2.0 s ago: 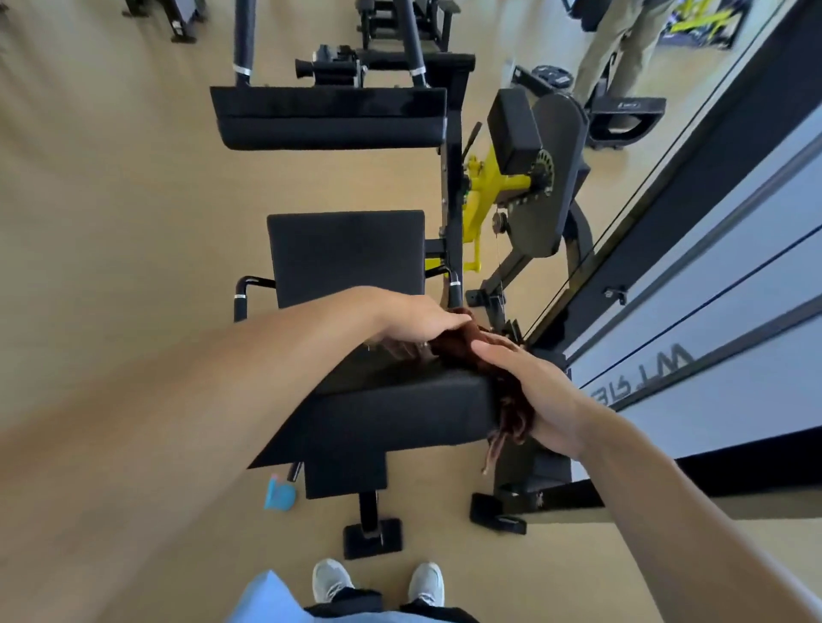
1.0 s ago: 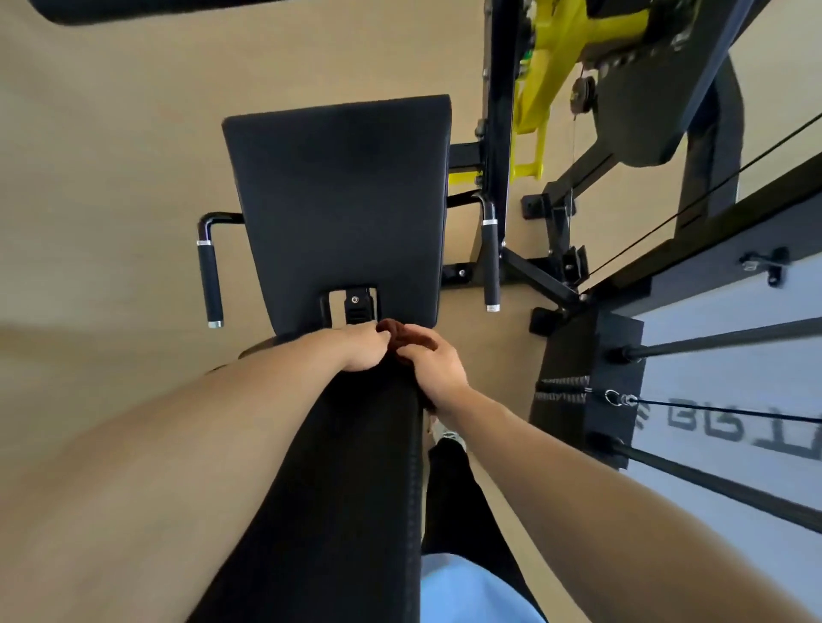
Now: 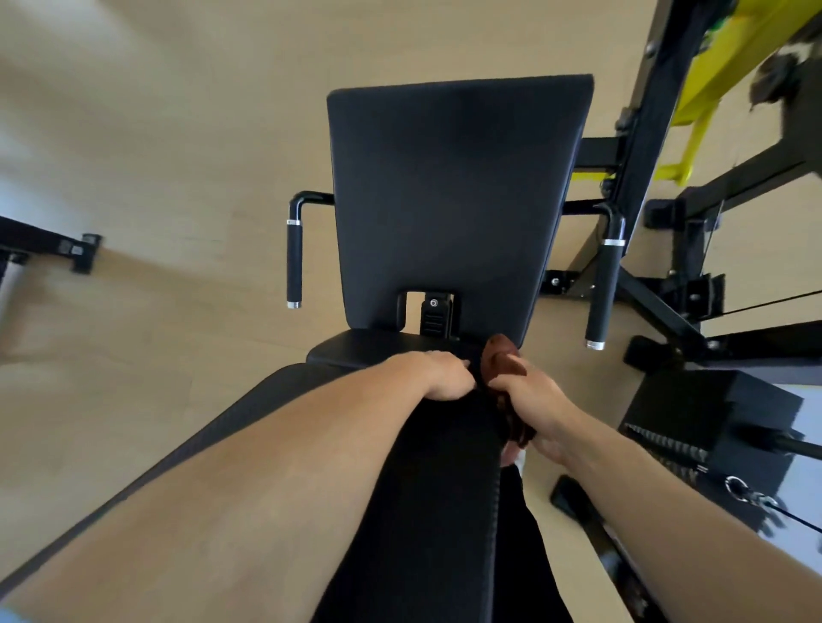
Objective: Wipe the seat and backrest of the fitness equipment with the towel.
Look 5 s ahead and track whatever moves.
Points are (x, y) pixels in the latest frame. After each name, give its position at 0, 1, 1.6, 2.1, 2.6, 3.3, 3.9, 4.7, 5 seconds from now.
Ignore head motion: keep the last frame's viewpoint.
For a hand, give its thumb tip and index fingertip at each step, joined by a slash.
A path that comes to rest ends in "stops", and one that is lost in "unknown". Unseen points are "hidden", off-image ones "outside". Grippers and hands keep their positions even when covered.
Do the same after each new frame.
brown towel: (503, 372) (493, 340) (468, 333) (379, 388) outside outside outside outside outside
left hand: (472, 381)/(465, 357) (475, 365)/(476, 352) (430, 358)/(424, 345) (302, 378)/(291, 370) (122, 351)/(163, 337) outside outside outside outside/(69, 489)
right hand: (487, 385)/(484, 368) (485, 349)/(486, 340) (470, 344)/(464, 348) (413, 399)/(377, 391) outside outside outside outside outside

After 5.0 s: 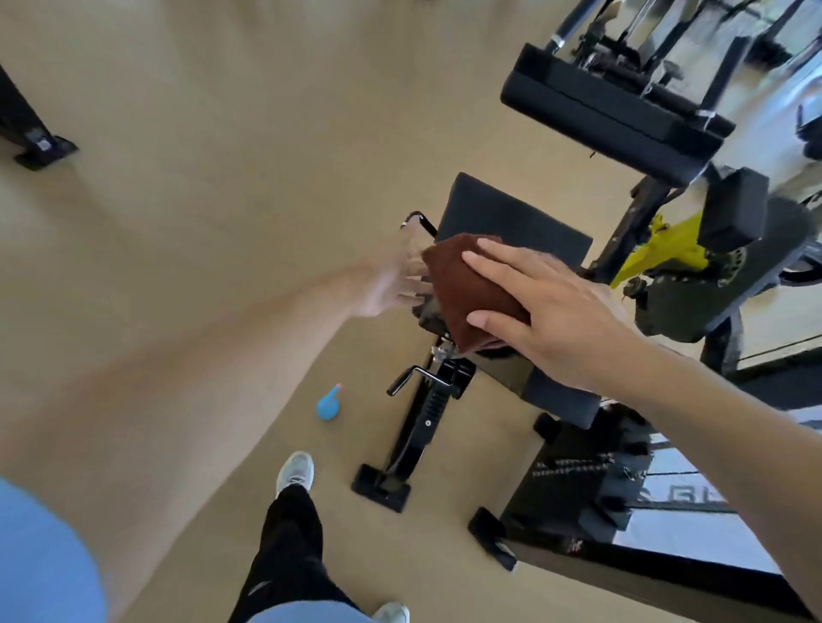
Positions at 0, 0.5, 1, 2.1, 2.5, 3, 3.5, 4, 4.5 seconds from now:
brown towel: (465, 289) (435, 320) (432, 297) (548, 419) (531, 424) (501, 404) (505, 395) (497, 389) (499, 381)
left hand: (417, 222)/(444, 264) (413, 258)/(421, 283) (416, 303)/(427, 309) (523, 403)/(515, 391) (493, 409)/(490, 409) (482, 392)/(480, 387) (491, 392)/(492, 383) (483, 389)/(476, 387) (494, 382)/(487, 380)
right hand: (475, 306)/(471, 248) (428, 318)/(423, 308) (435, 298)/(429, 295) (513, 446)/(537, 426) (516, 451)/(518, 423) (492, 430)/(505, 397) (483, 409)/(510, 392) (496, 407)/(500, 384) (504, 403)/(520, 384)

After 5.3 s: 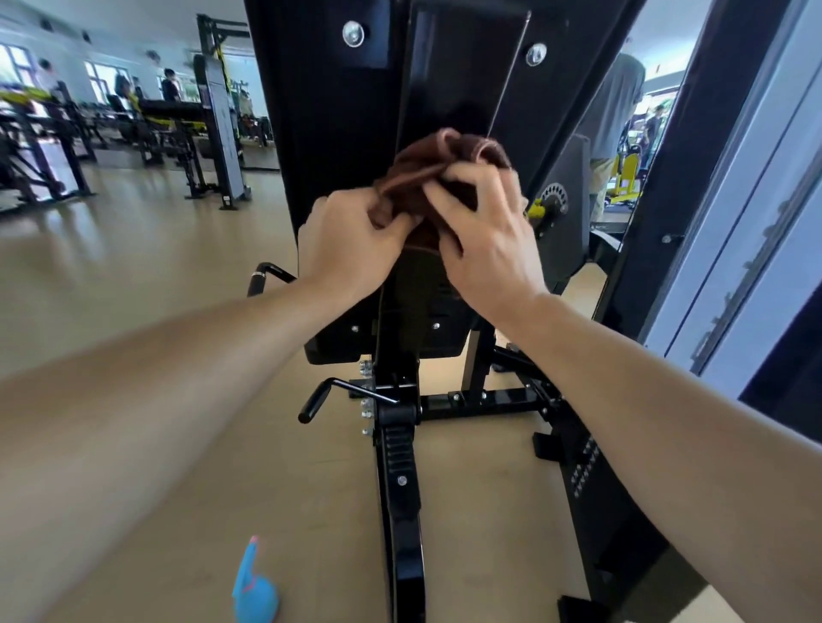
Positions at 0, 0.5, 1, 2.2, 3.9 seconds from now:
brown towel: (439, 173) (467, 136) (326, 88) (331, 284) (457, 311)
left hand: (419, 207)/(399, 232) (409, 178)/(403, 197) (279, 127)/(281, 121) (304, 296)/(308, 303) (466, 140)/(485, 66)
right hand: (460, 223)/(433, 176) (450, 201)/(424, 139) (343, 154)/(284, 90) (340, 336)/(315, 272) (464, 289)/(446, 282)

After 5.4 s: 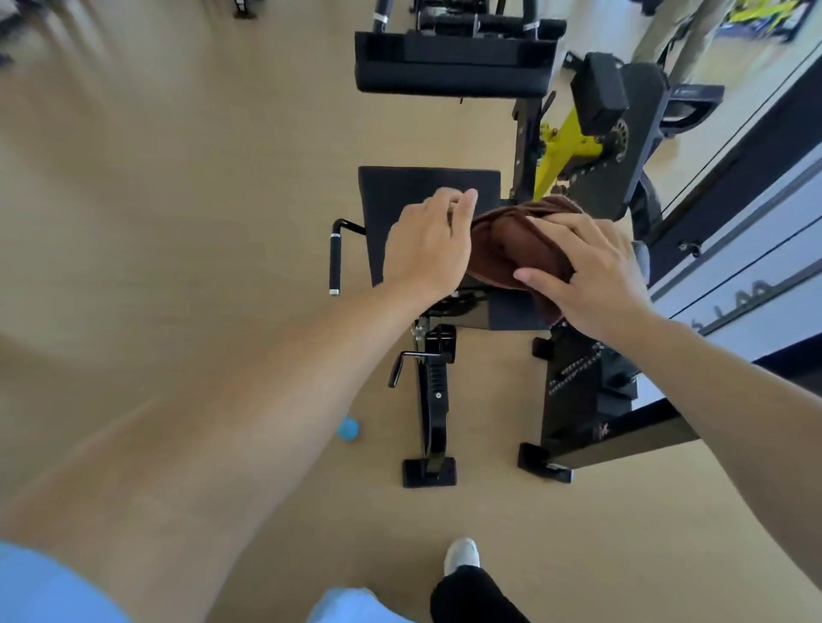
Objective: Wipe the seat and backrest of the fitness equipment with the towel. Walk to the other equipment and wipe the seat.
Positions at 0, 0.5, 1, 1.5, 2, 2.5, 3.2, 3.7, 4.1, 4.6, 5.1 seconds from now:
brown towel: (520, 244) (451, 238) (392, 248) (387, 349) (322, 444) (177, 549) outside outside outside outside hidden
left hand: (467, 191)/(470, 215) (365, 211)/(394, 217) (357, 273)/(374, 267) (368, 332)/(379, 324) (277, 432)/(275, 422) (129, 556)/(156, 538) outside outside outside outside unknown
right hand: (522, 265)/(532, 217) (446, 257)/(443, 218) (385, 266)/(375, 246) (367, 306)/(367, 310) (319, 426)/(321, 435) (142, 565)/(140, 551) outside outside outside outside unknown

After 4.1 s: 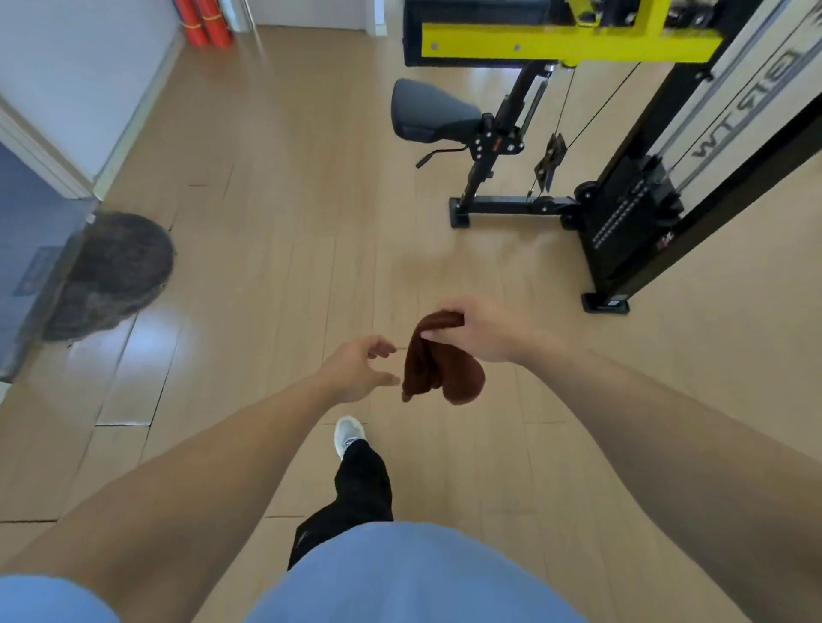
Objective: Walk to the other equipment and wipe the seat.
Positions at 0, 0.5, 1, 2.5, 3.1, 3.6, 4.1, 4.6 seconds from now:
brown towel: (439, 362) (399, 174) (369, 14) outside outside outside stops
left hand: (402, 381)/(396, 355) (382, 184)/(384, 181) outside/(350, 17) outside outside outside outside outside
right hand: (423, 332)/(429, 335) (388, 121)/(399, 129) outside outside outside outside outside outside

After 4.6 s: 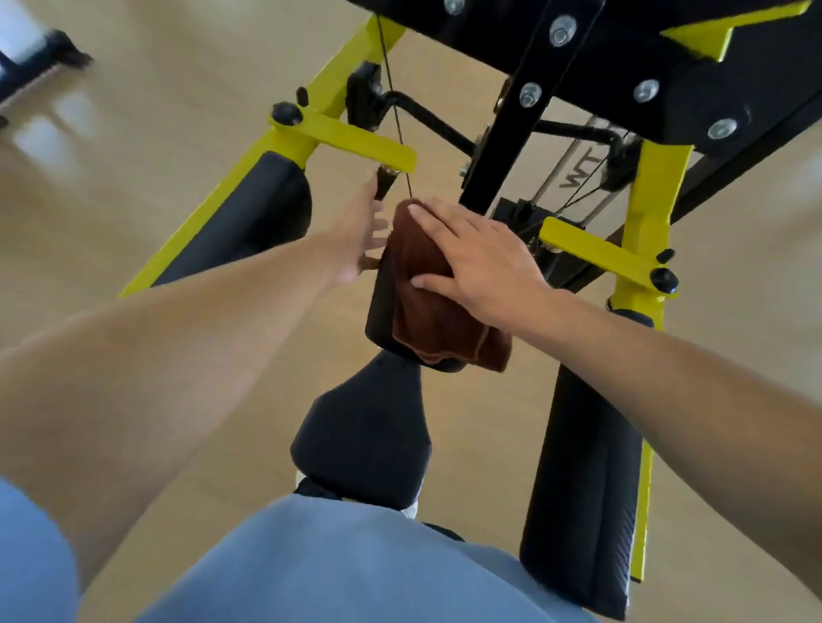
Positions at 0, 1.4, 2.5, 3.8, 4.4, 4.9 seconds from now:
brown towel: (437, 298) (419, 282) (456, 284) (452, 308) (441, 364) (463, 276)
left hand: (373, 177)/(390, 208) (404, 147)/(422, 188) (427, 167)/(431, 185) (521, 229)/(497, 214) (516, 227)/(481, 238) (405, 184)/(424, 216)
right hand: (412, 276)/(418, 203) (446, 279)/(417, 230) (448, 219)/(447, 241) (490, 321)/(513, 276) (484, 352)/(480, 338) (470, 282)/(462, 234)

